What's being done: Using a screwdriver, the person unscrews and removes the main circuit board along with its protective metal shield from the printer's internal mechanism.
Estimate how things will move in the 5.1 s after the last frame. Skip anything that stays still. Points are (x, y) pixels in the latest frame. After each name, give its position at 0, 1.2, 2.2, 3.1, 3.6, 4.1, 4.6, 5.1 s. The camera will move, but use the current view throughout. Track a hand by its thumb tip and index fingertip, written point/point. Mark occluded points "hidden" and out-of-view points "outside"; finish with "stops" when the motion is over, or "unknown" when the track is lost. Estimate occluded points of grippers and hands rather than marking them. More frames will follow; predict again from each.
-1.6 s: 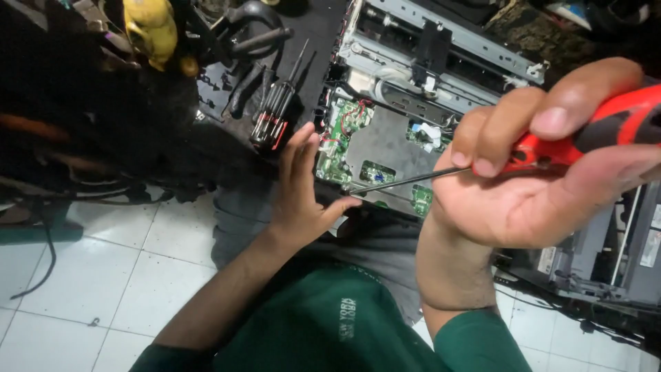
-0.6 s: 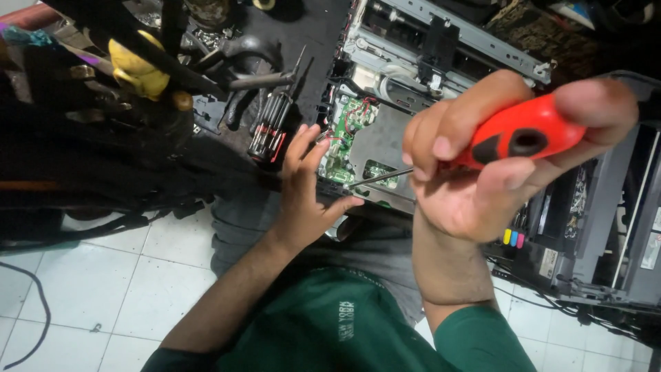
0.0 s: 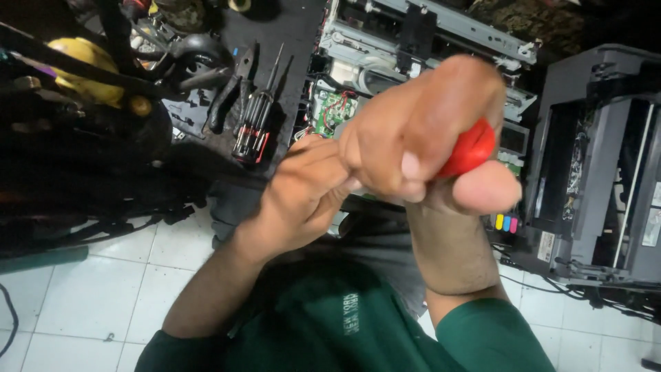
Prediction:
red and black screwdriver: (465, 152) (463, 124) (464, 154) (469, 254) (441, 225) (477, 255) (427, 196) (450, 207)
left hand: (355, 175)/(351, 187) (373, 175)/(356, 177) (305, 191)/(282, 180) (369, 229)/(369, 223) (376, 238)/(381, 206) (368, 231)/(365, 220) (370, 217)/(362, 193) (373, 209)/(345, 211)
right hand: (503, 196)/(413, 177) (536, 82)/(437, 78) (483, 221)/(469, 118) (515, 223)/(419, 244) (484, 251)/(439, 211) (538, 274)/(432, 250) (488, 203)/(374, 181) (522, 201)/(383, 205)

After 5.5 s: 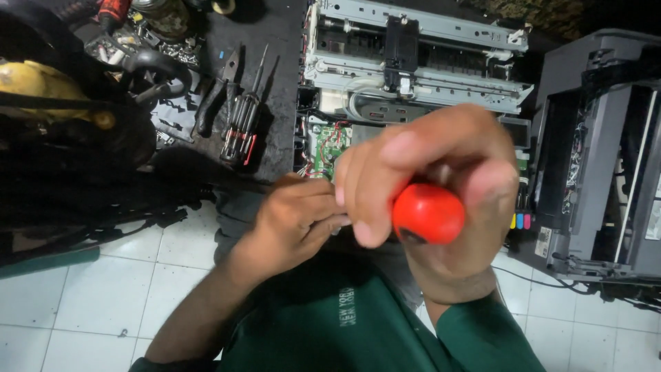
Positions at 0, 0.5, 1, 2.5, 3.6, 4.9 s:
red and black screwdriver: (423, 214) (436, 181) (431, 219) (395, 220) outside outside
left hand: (355, 215)/(354, 213) (343, 238)/(339, 204) (342, 225)/(333, 212) (342, 228)/(338, 212) (351, 220)/(338, 213) (415, 209)/(433, 216)
right hand: (505, 181)/(391, 158) (460, 248)/(451, 140) (418, 294)/(440, 179) (383, 221)/(404, 224) outside outside

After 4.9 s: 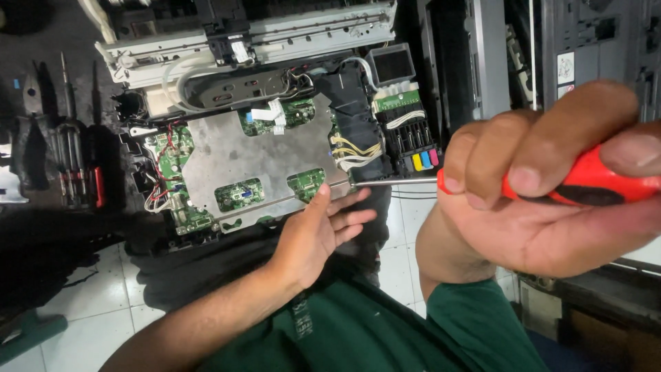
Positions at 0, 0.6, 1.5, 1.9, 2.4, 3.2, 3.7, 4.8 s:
red and black screwdriver: (568, 184) (573, 176) (559, 291) (501, 151) (511, 173) (444, 189) (471, 209) (467, 0)
left hand: (322, 188)/(352, 185) (325, 190)/(356, 200) (326, 186)/(354, 190) (323, 183)/(357, 185) (322, 187)/(357, 190) (316, 194)/(350, 201) (316, 196)/(354, 207) (304, 185)/(323, 196)
right hand: outside/(602, 175) outside/(604, 170) (616, 264)/(510, 305) (566, 113)/(438, 175) (560, 86)/(441, 173) (535, 288)/(457, 164) (562, 207)/(406, 255) outside

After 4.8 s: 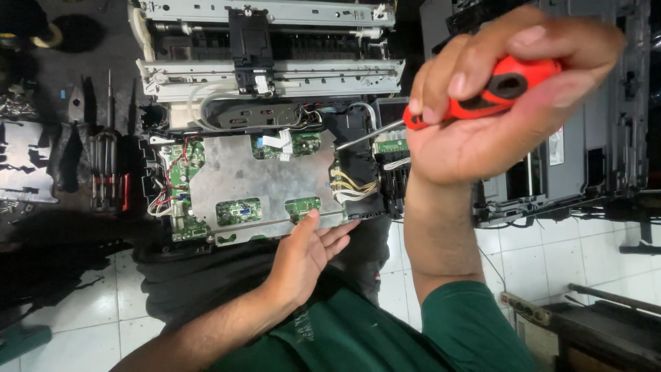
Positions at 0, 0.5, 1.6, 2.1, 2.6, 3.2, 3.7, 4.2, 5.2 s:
red and black screwdriver: (485, 95) (484, 91) (422, 45) (411, 40) (410, 36) (470, 46) (640, 126) (649, 145) (352, 133)
metal circuit board shield: (264, 182) (264, 182) (264, 182) (264, 182) (264, 182) (264, 182) (216, 135) (303, 182) (207, 167)
left hand: (314, 212)/(330, 224) (313, 212)/(316, 233) (313, 207)/(313, 227) (312, 206)/(311, 226) (312, 205)/(312, 226) (323, 216)/(317, 203) (324, 148)/(343, 114) (334, 149)/(350, 112) (289, 188)/(297, 145)
right hand: (575, 92)/(520, 49) (571, 80)/(510, 45) outside/(427, 3) outside/(398, 30) outside/(397, 47) (565, 13)/(429, 66) outside outside/(625, 142) (337, 140)/(332, 136)

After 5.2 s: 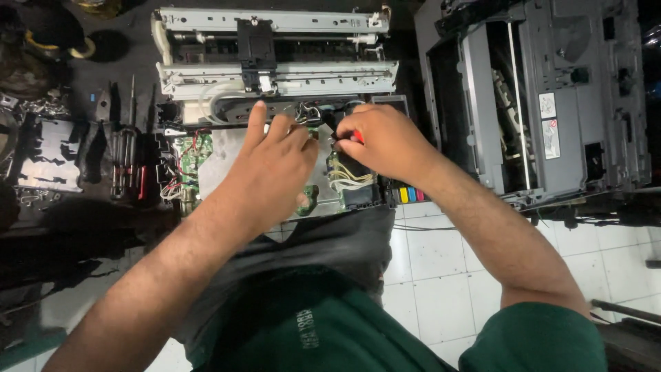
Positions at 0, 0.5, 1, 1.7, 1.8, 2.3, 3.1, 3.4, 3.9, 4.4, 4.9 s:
red and black screwdriver: (356, 136) (356, 139) (381, 147) (374, 207) (378, 206) (373, 210) (367, 203) (366, 206) (387, 179) (361, 123) (347, 140)
metal circuit board shield: (222, 165) (222, 162) (223, 165) (252, 155) (252, 155) (252, 155) (252, 155) (252, 155) (252, 155) (252, 155) (232, 163)
left hand: (297, 187)/(304, 148) (296, 186)/(308, 144) (300, 190)/(309, 146) (337, 268)/(333, 219) (337, 256)/(333, 211) (325, 247)/(334, 214) (336, 236)/(349, 210) (327, 212)/(347, 226) (327, 218)/(350, 227) (304, 172)/(298, 154) (318, 158)/(303, 149)
right hand: (342, 143)/(338, 140) (343, 144)/(338, 144) (356, 154)/(354, 150) (355, 197)/(352, 191) (355, 201)/(351, 186) (351, 205)/(351, 193) (346, 199)/(343, 193) (339, 201)/(340, 190) (358, 170)/(355, 170) (339, 130)/(335, 126) (342, 140)/(326, 135)

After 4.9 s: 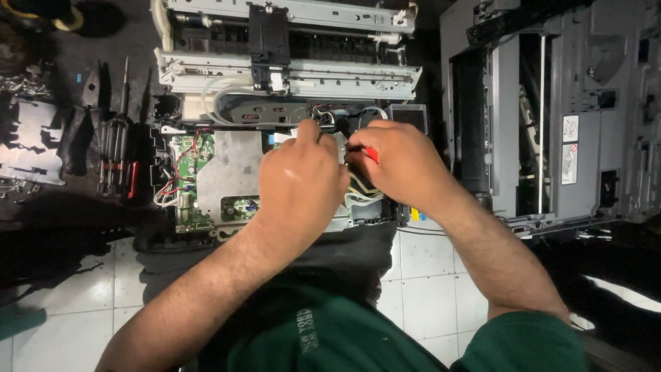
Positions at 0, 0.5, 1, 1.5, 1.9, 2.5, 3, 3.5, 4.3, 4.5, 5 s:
red and black screwdriver: (370, 155) (430, 127) (407, 184) (393, 155) (396, 147) (372, 227) (368, 229) (374, 262) (377, 143) (395, 147) (340, 178)
metal circuit board shield: (246, 174) (247, 178) (247, 180) (252, 184) (280, 191) (251, 189) (248, 190) (248, 175) stops
left hand: (337, 171)/(321, 160) (345, 167)/(338, 152) (348, 170)/(330, 169) (346, 182)/(331, 167) (248, 208)/(239, 189) (204, 240)/(193, 239) (191, 238)/(192, 252) (251, 251)/(249, 254) (291, 301)/(305, 279) (279, 262)/(285, 256) (266, 232)/(270, 243)
right hand: (364, 155)/(347, 147) (402, 124)/(390, 110) (365, 152)/(364, 161) (369, 154)/(368, 160) (373, 145)/(374, 141) (334, 247)/(341, 184) (333, 244)/(340, 190) (326, 262)/(334, 232) (358, 138)/(356, 139) (364, 146)/(363, 130) (318, 235)/(327, 137)

